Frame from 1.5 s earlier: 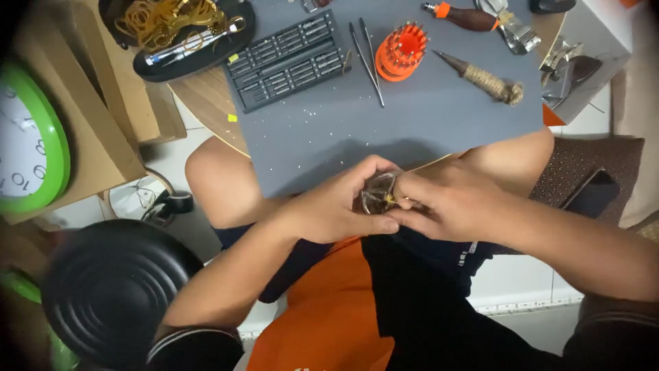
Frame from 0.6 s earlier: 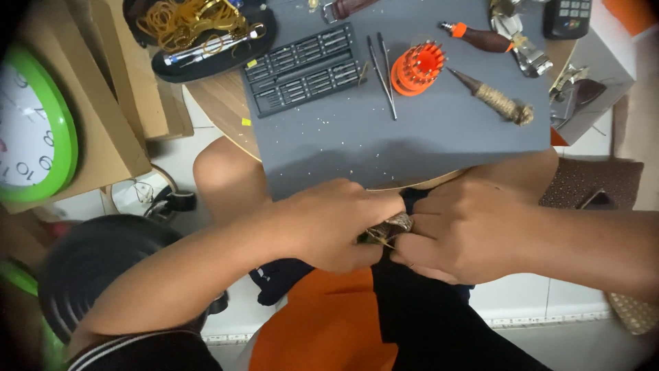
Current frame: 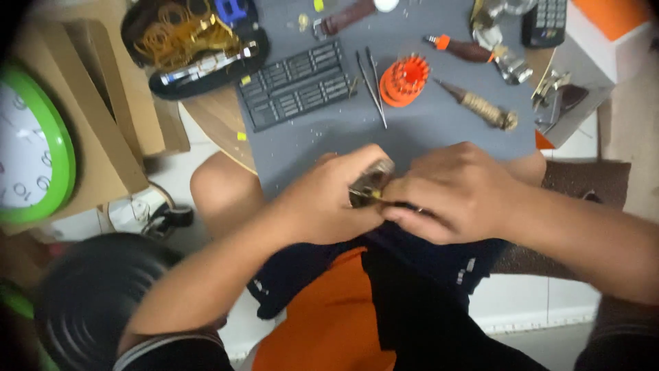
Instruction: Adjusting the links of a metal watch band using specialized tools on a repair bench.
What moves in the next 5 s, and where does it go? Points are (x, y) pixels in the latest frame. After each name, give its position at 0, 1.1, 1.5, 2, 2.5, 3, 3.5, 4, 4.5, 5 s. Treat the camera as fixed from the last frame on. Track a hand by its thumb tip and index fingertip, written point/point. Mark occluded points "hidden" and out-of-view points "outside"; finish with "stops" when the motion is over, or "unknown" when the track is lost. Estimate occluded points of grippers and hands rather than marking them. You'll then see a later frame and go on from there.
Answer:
silver metal-band wristwatch: (371, 184) (370, 182) (372, 177) (372, 175) (369, 179) (370, 183) (376, 187) (369, 190) (365, 197) (366, 199)
yellow rubber band: (376, 193) (377, 182) (382, 178) (384, 178) (384, 183) (384, 192) (387, 195) (377, 185) (379, 190) (378, 194)
dark gray precision screwdriver: (409, 207) (433, 201) (433, 207) (438, 209) (403, 192) hidden hidden hidden hidden hidden
left hand: (382, 204)/(389, 188) (377, 207)/(394, 147) (384, 204)/(400, 145) (386, 205)/(401, 143) (382, 206)/(405, 127) (380, 215)/(414, 139) (378, 212)/(421, 143) (379, 157)/(415, 163) (377, 162)/(409, 176) (376, 171)/(405, 183)
right hand: (390, 208)/(384, 199) (408, 204)/(420, 163) (408, 205)/(407, 189) (413, 203)/(412, 189) (424, 205)/(412, 187) (419, 211)/(407, 195) (433, 213)/(404, 197) (418, 197)/(404, 186) (415, 200)/(402, 190) (405, 202)/(394, 194)

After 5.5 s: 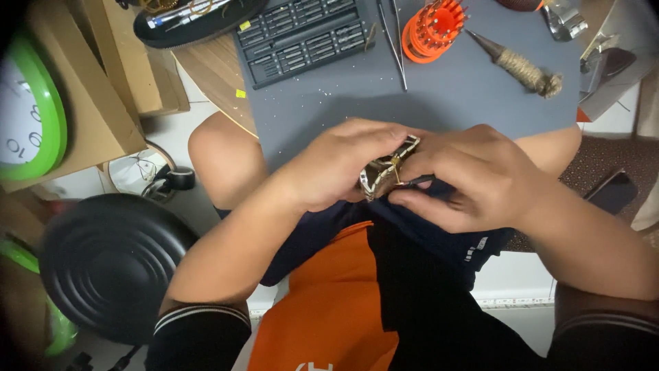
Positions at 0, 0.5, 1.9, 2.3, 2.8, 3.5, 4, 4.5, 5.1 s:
silver metal-band wristwatch: (386, 168) (391, 154) (389, 147) (407, 158) (419, 157) (411, 132) (430, 122) (437, 120) (426, 127)
yellow rubber band: (395, 166) (398, 159) (391, 149) (405, 151) (412, 146) (401, 128) (414, 125) (429, 134) (425, 141)
dark gray precision screwdriver: (416, 181) (432, 182) (420, 189) (466, 187) (469, 201) (458, 154) (480, 170) (505, 188) hidden
left hand: (397, 132)/(432, 141) (382, 125)/(415, 108) (366, 121)/(392, 89) (398, 172)/(403, 123) (411, 170)/(405, 119) (401, 127)/(394, 107) (415, 138)/(395, 114) (435, 150)/(408, 123) (408, 125)/(419, 108)
right hand: (395, 196)/(410, 179) (394, 200)/(408, 183) (387, 179)/(403, 177) (425, 183)/(441, 181) (422, 189)/(449, 187) (408, 143)/(441, 140) (427, 142)/(435, 168) (460, 177)/(476, 152) (425, 170)/(447, 161)

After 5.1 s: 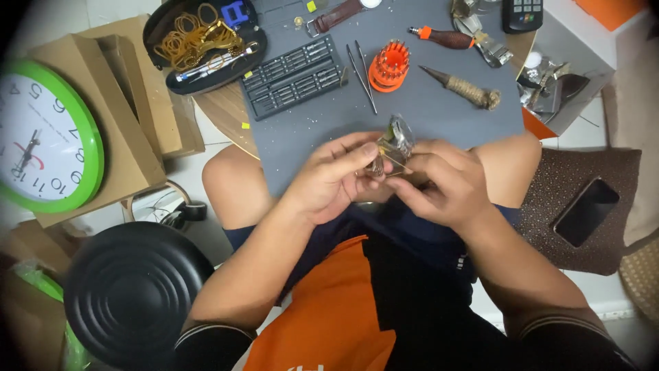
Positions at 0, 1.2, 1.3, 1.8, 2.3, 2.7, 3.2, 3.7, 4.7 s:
silver metal-band wristwatch: (389, 146) (383, 180) (386, 178) (383, 203) (356, 150) (376, 152) (362, 170) (373, 156) (382, 192)
yellow rubber band: (388, 157) (392, 184) (394, 183) (387, 194) (377, 171) (389, 174) (357, 185) (369, 175) (386, 200)
dark gray precision screwdriver: hidden (523, 159) (536, 146) (504, 142) hidden hidden hidden hidden hidden
left hand: (374, 145)/(384, 135) (363, 153)/(381, 170) (372, 154)/(398, 172) (392, 169)/(383, 200) (337, 125)/(369, 98) (343, 157)/(355, 113) (323, 147)/(348, 111) (336, 141)/(352, 110) (366, 169)/(391, 128)
right hand: (389, 177)/(407, 169) (434, 199)/(436, 198) (436, 181)/(441, 183) (428, 181)/(418, 193) (397, 205)/(395, 196) (439, 199)/(414, 190) (392, 200)/(373, 182) (384, 194)/(379, 181) (413, 202)/(418, 194)

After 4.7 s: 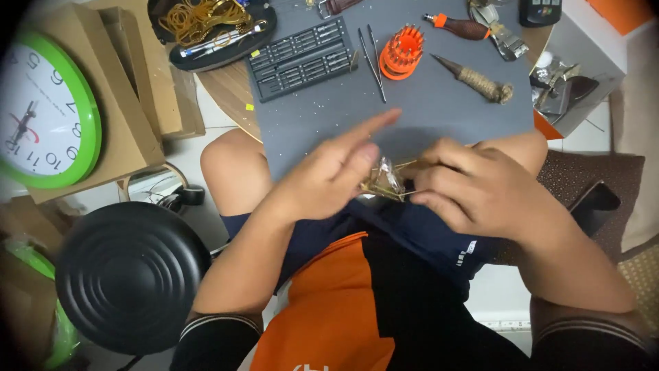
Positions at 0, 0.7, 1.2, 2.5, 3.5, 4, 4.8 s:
silver metal-band wristwatch: (383, 180) (383, 147) (386, 149) (384, 192) (351, 129) (381, 196) (386, 222)
yellow rubber band: (387, 189) (383, 174) (377, 166) (397, 192) (370, 164) (393, 163) (399, 175)
dark gray precision screwdriver: hidden hidden hidden (461, 205) hidden hidden (464, 185)
left hand: (368, 155)/(395, 114) (367, 130)/(352, 81) (345, 137)/(346, 91) (370, 162)/(400, 123) (310, 107)/(333, 79) (356, 160)/(378, 109) (371, 179)/(395, 126)
right hand: (414, 192)/(420, 184) (391, 207)/(396, 195) (383, 186)/(384, 168) (439, 230)/(408, 192) (390, 198)/(381, 194) (444, 204)/(404, 149) (468, 205)/(424, 132)

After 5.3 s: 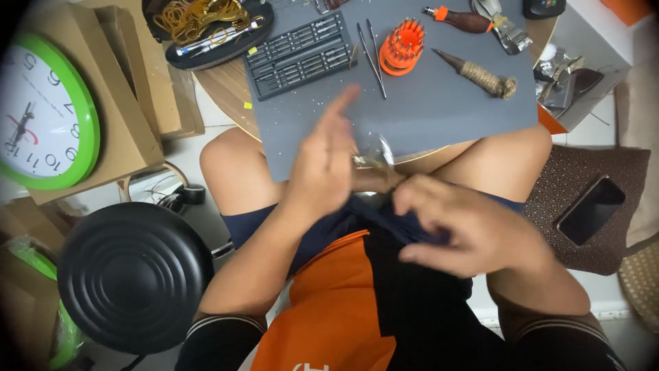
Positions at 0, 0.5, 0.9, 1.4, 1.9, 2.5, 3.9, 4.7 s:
silver metal-band wristwatch: (375, 158) (345, 138) (361, 113) (379, 112) (400, 130) (428, 162) (420, 136) (540, 83)
left hand: (341, 129)/(353, 89) (297, 111)/(344, 106) (358, 138)/(363, 97) (364, 126)/(351, 70) (388, 141)/(346, 49) (409, 199)/(384, 96) (408, 137)/(409, 34) (420, 134)/outside
right hand: (409, 257)/(435, 236) (461, 130)/(449, 150) outside (411, 132)/(408, 91) (434, 143)/(427, 103) (460, 155)/(434, 134) (441, 152)/(455, 120) (599, 8)/outside

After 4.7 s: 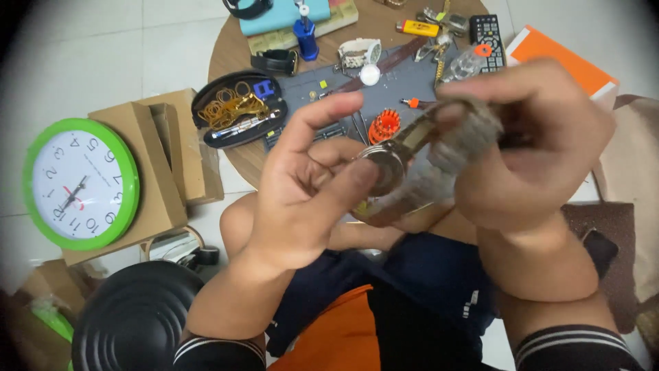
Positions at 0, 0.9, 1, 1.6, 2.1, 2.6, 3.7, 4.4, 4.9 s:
silver metal-band wristwatch: (422, 144) (418, 145) (422, 151) (434, 172) (428, 173) (384, 173) (326, 213) (335, 213) (327, 200)
dark gray precision screwdriver: (517, 139) (541, 146) (544, 151) hidden hidden hidden (394, 109) (378, 120) (425, 124)
left hand: (366, 174)/(356, 100) (382, 202)/(372, 108) (387, 206)/(381, 111) (381, 226)/(388, 125) (382, 218)/(388, 128) (375, 186)/(390, 167) (334, 213)/(345, 198) (346, 211)/(353, 200) (339, 202)/(346, 192)
right hand: (441, 110)/(459, 95) (484, 146)/(483, 137) (490, 150)/(489, 154) (494, 177)/(510, 183) (477, 177)/(500, 180) (385, 197)/(382, 167) (450, 88)/(452, 91) (375, 104)/(387, 95) (447, 90)/(448, 93)

